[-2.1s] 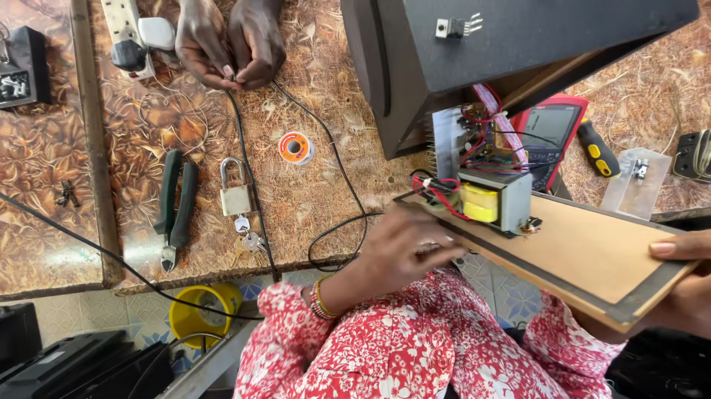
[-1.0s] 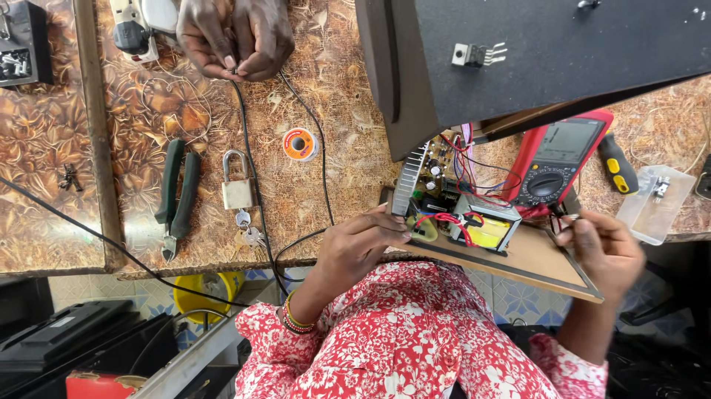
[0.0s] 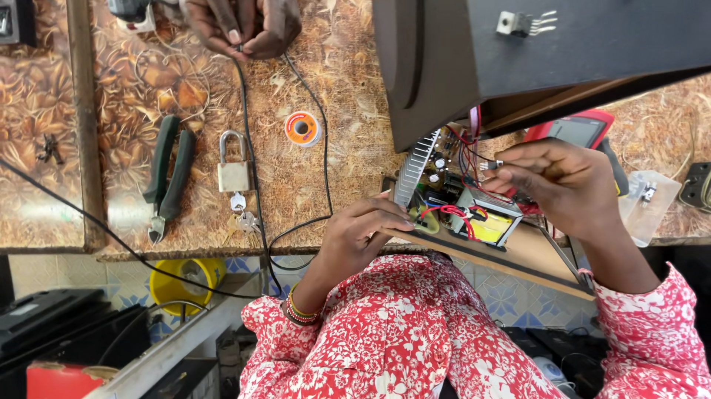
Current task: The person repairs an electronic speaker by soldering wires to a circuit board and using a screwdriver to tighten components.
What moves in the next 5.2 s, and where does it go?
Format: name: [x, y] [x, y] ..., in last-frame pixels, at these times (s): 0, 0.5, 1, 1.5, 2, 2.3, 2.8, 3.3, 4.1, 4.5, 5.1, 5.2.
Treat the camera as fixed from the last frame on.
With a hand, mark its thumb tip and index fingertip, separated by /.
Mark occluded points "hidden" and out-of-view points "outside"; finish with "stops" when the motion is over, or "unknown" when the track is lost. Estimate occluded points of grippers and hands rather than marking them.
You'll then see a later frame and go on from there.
small black amplifier chip with metal legs: [491, 165] [469, 161] [481, 168] [472, 178] [460, 173] hidden hidden hidden hidden hidden hidden hidden
left hand: [396, 226]/[409, 224] [400, 230]/[411, 227] [447, 247]/[450, 242] [452, 257]/[448, 246] [455, 261]/[448, 244] [453, 260]/[448, 243] [458, 254]/[454, 235] [461, 250]/[458, 232] stops
right hand: [506, 176]/[501, 161] [481, 170]/[473, 155] [493, 176]/[482, 159] [486, 187]/[479, 169] [468, 172]/[466, 161] [456, 151]/[444, 146] [443, 145]/[449, 147] [437, 153]/[447, 150] stops

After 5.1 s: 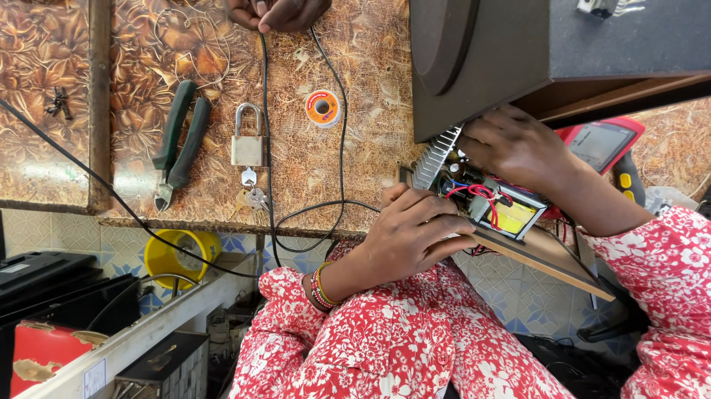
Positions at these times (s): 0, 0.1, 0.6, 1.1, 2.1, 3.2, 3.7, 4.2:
right hand: [461, 148]/[470, 147] [462, 149]/[472, 147] [457, 152]/[474, 156] [459, 150]/[471, 153] [465, 147]/[469, 147] [459, 153]/[470, 156] [469, 143]/[471, 144] [474, 137]/[464, 136]

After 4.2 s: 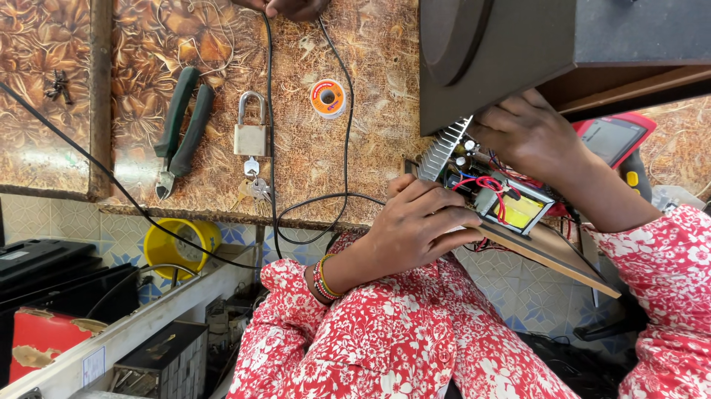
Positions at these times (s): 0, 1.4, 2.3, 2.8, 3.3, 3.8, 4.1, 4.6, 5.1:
right hand: [481, 130]/[471, 129] [472, 133]/[471, 135] [468, 136]/[468, 137] [464, 128]/[473, 125] [486, 137]/[487, 139] [481, 132]/[480, 137] [474, 140]/[476, 139] [482, 137]/[495, 143] [480, 139]/[480, 140]

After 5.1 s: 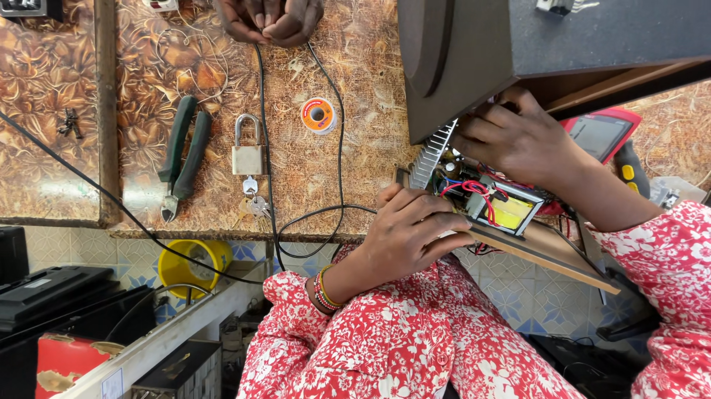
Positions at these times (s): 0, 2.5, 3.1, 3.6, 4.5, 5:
wooden speaker back panel with circuit board and transformer: [508, 224] [547, 280] [378, 208] [379, 195] [379, 202] [376, 205]
left hand: [474, 241]/[472, 224] [487, 271]/[504, 263] [310, 181]/[314, 194] [265, 166]/[293, 143] [272, 170]/[289, 154] [276, 173]/[295, 163]
right hand: [464, 145]/[465, 145] [676, 252]/[649, 223] [475, 226]/[495, 208] [481, 233]/[478, 229] [477, 233]/[476, 231] [519, 225]/[504, 216]

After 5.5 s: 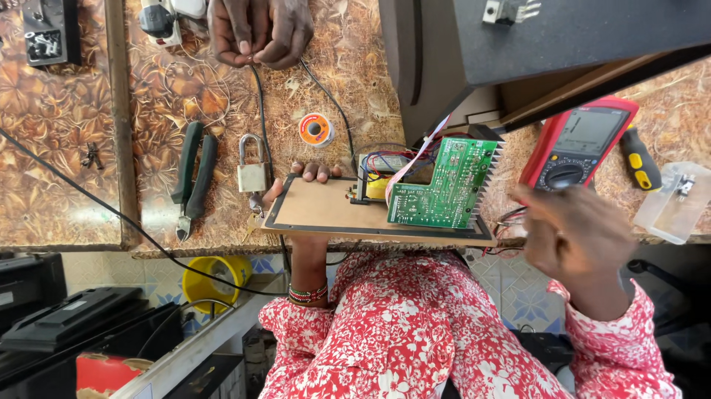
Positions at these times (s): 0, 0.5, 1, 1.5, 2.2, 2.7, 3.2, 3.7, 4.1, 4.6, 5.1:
wooden speaker back panel with circuit board and transformer: [381, 206] [388, 203] [476, 154] [363, 179] [372, 200] [371, 204] stops
corded soldering iron with dark handle: outside outside outside [177, 140] [596, 310] [541, 271] [529, 269] [533, 267] [544, 266] [534, 261] [538, 257]
left hand: [280, 182]/[298, 171] [275, 180]/[294, 167] [302, 160]/[318, 156] [283, 168]/[313, 156] [258, 178]/[287, 174] [263, 181]/[286, 173] stops
right hand: [540, 202]/[508, 198] [127, 199]/[122, 187] [22, 70]/outside unknown

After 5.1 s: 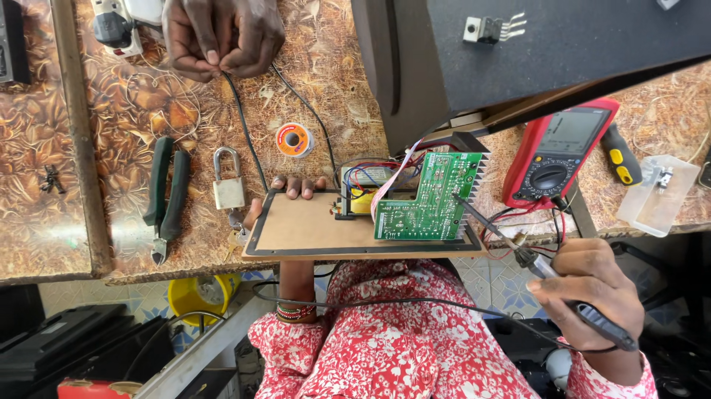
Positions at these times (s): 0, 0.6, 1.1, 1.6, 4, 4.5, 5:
wooden speaker back panel with circuit board and transformer: [367, 222] [365, 224] [367, 222] [366, 212] hidden hidden [361, 173]
corded soldering iron with dark handle: [547, 272] [553, 268] [559, 292] [551, 265] hidden hidden hidden
left hand: [254, 205]/[278, 189] [258, 206]/[280, 191] [264, 199]/[287, 182] [254, 199]/[280, 182] outside outside outside
right hand: [542, 293]/[538, 286] [551, 287]/[544, 278] [596, 283]/[598, 294] [521, 284]/[536, 280] unknown

